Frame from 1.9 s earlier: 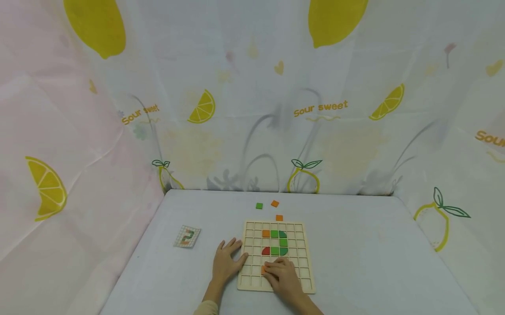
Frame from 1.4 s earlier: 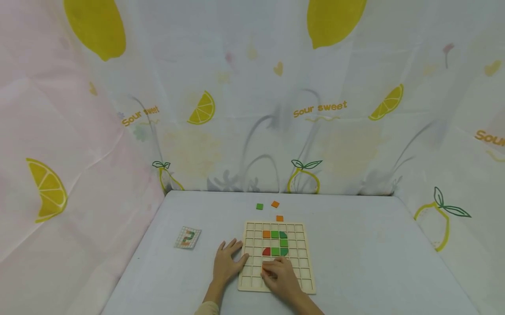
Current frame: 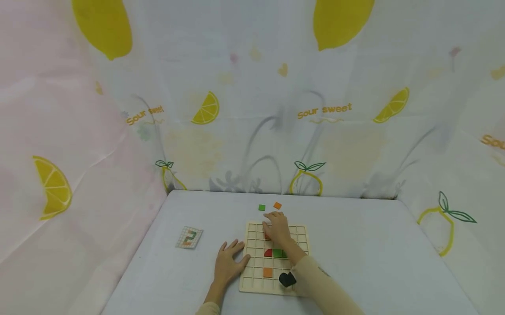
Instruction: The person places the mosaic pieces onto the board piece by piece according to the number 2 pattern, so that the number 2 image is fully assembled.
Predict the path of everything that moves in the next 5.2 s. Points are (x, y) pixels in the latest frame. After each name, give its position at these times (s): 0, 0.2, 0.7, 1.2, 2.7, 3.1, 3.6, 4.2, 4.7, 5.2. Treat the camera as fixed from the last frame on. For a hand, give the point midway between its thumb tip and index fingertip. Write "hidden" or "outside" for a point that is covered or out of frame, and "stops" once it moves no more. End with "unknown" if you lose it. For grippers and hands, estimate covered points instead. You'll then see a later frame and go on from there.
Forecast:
green square mosaic tile: (262, 207) (262, 207) (260, 207) (261, 210) (271, 233) (269, 250) (268, 256) (267, 262) stops
right hand: (259, 220) (259, 213) (254, 210) (254, 213) (265, 236) (263, 252) (262, 257) (261, 264) stops

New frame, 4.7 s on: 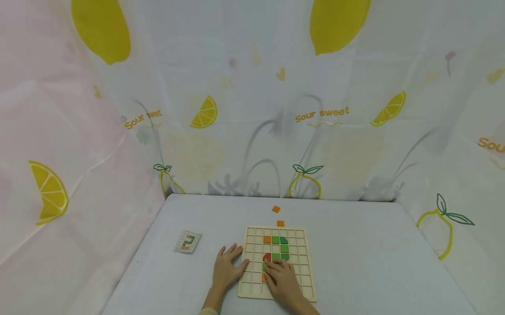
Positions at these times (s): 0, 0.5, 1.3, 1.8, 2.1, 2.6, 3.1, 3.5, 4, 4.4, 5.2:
orange square mosaic tile: (280, 223) (280, 223) (280, 223) (280, 223) (280, 223) (283, 222) (286, 221) (289, 221) (293, 235) (289, 253) (279, 276)
right hand: (260, 272) (258, 272) (259, 274) (261, 269) (269, 240) (277, 223) (280, 224) (282, 222) (286, 237) (284, 255) (275, 278)

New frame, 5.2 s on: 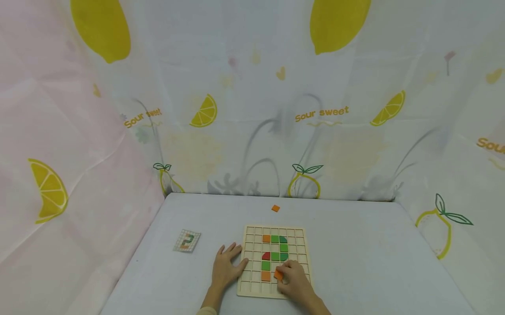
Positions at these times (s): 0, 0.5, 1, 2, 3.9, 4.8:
orange square mosaic tile: (275, 208) (275, 208) (275, 208) (275, 208) hidden (284, 215)
right hand: (274, 277) (267, 279) (262, 279) (267, 278) (268, 212) (280, 217)

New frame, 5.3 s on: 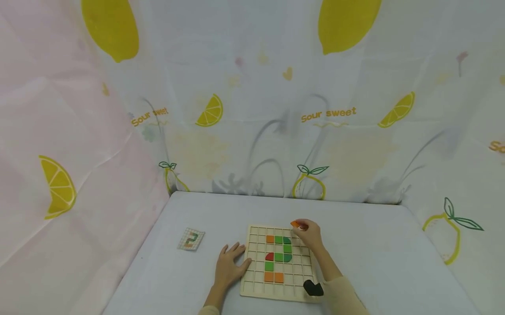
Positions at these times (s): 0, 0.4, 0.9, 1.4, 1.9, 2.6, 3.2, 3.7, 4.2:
orange square mosaic tile: (296, 224) (300, 241) (293, 273) (291, 279) stops
right hand: (291, 226) (297, 245) (289, 275) (288, 283) (279, 281) (281, 281) (275, 280) (277, 280) unknown

